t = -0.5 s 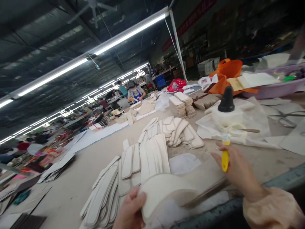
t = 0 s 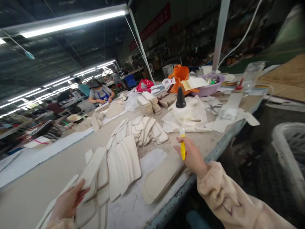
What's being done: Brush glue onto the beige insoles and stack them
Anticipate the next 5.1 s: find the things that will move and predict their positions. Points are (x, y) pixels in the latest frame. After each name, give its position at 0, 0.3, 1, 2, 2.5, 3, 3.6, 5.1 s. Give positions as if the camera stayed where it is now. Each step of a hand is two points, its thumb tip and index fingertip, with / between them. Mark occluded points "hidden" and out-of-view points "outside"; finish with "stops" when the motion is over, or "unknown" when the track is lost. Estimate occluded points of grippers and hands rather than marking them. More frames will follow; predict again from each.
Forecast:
yellow glue brush: (183, 147) (185, 151) (184, 149) (166, 168) (191, 145) (163, 211) (182, 163) (178, 166)
left hand: (83, 182)/(80, 184) (106, 197)/(98, 187) (150, 191)/(140, 179) (154, 197)/(137, 179) (152, 196)/(139, 179) (153, 197)/(138, 179) (155, 199)/(140, 179) (153, 195)/(139, 178)
right hand: (176, 146)/(177, 143) (178, 152)/(176, 148) (178, 148)/(176, 146) (160, 166)/(159, 173) (184, 144)/(185, 147) (156, 207)/(158, 208) (173, 160)/(174, 165) (173, 164)/(174, 164)

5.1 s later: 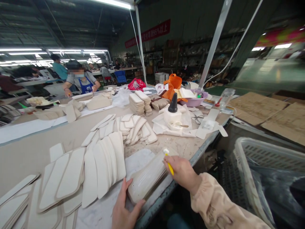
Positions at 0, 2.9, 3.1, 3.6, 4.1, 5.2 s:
yellow glue brush: (169, 165) (181, 157) (179, 149) (183, 148) (178, 151) (176, 152)
white insole piece: hidden hidden (136, 188) (149, 165) (155, 167) (152, 171)
right hand: (165, 163)/(165, 164) (176, 157)/(173, 154) (176, 149)/(173, 146) (176, 147)/(176, 145) (170, 152)/(174, 150) (171, 153)/(173, 150)

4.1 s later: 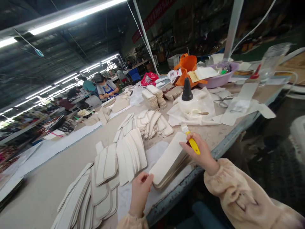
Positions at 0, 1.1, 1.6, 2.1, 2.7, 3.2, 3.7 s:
beige insole: (171, 162) (171, 162) (171, 162) (171, 162) (165, 162) (174, 177) (181, 171)
white insole piece: (169, 158) (168, 162) (168, 164) (169, 164) (165, 161) (173, 174) (179, 170)
left hand: (153, 174)/(151, 183) (154, 174)/(151, 171) (154, 173)/(151, 172) (155, 174)/(151, 171) (156, 167)/(150, 153) (172, 177)/(173, 173) (179, 173)/(179, 171)
right hand: (182, 144)/(188, 142) (186, 145)/(188, 142) (189, 145)/(189, 141) (187, 146)/(189, 140) (178, 142)/(187, 136) (173, 149)/(181, 142) (180, 143)/(187, 139)

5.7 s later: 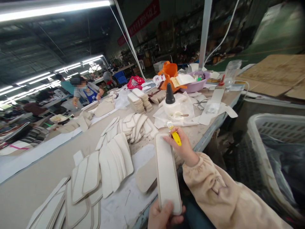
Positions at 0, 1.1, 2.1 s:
yellow glue brush: (175, 136) (157, 156) hidden
beige insole: (168, 174) (157, 179) (75, 172)
white insole piece: (167, 173) (157, 179) (70, 174)
left hand: (172, 198)/(176, 199) (153, 192)/(154, 195) (49, 184)/(66, 179)
right hand: (165, 138)/(172, 134) (151, 163)/(153, 155) unknown

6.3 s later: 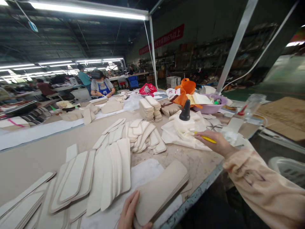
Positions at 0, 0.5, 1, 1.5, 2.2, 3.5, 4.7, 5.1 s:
yellow glue brush: (205, 137) (188, 201) (164, 211) (192, 183) (171, 209) (198, 175) (187, 189) (197, 175)
left hand: (146, 217)/(139, 193) (146, 222)/(132, 189) (146, 222)/(130, 189) (146, 218)/(130, 188) (147, 221)/(132, 189) stops
right hand: (198, 138)/(195, 136) (180, 197)/(174, 197) (155, 209)/(153, 212) (183, 178)/(180, 180) (165, 205)/(162, 210) (191, 169)/(187, 170) (178, 185)/(175, 188) (189, 170)/(186, 171)

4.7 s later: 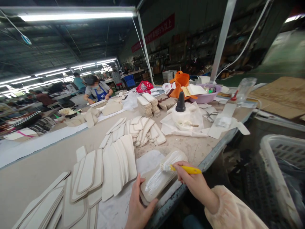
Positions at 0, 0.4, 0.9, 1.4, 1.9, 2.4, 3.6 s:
yellow glue brush: (184, 169) (193, 157) (201, 158) (209, 160) (206, 162) (204, 155) (195, 146)
white insole piece: (107, 176) (107, 176) (107, 176) (107, 176) (107, 170) (108, 172) (168, 162)
left hand: (153, 197)/(140, 175) (152, 196)/(140, 175) (122, 188)/(116, 174) (123, 199)/(121, 179) (119, 191)/(122, 181) (97, 188)/(96, 181) (153, 165)/(151, 167)
right hand: (176, 166)/(174, 169) (186, 154)/(183, 155) (196, 155)/(192, 152) (203, 156)/(197, 153) (202, 157)/(196, 153) (197, 154)/(193, 148) (186, 146)/(190, 143)

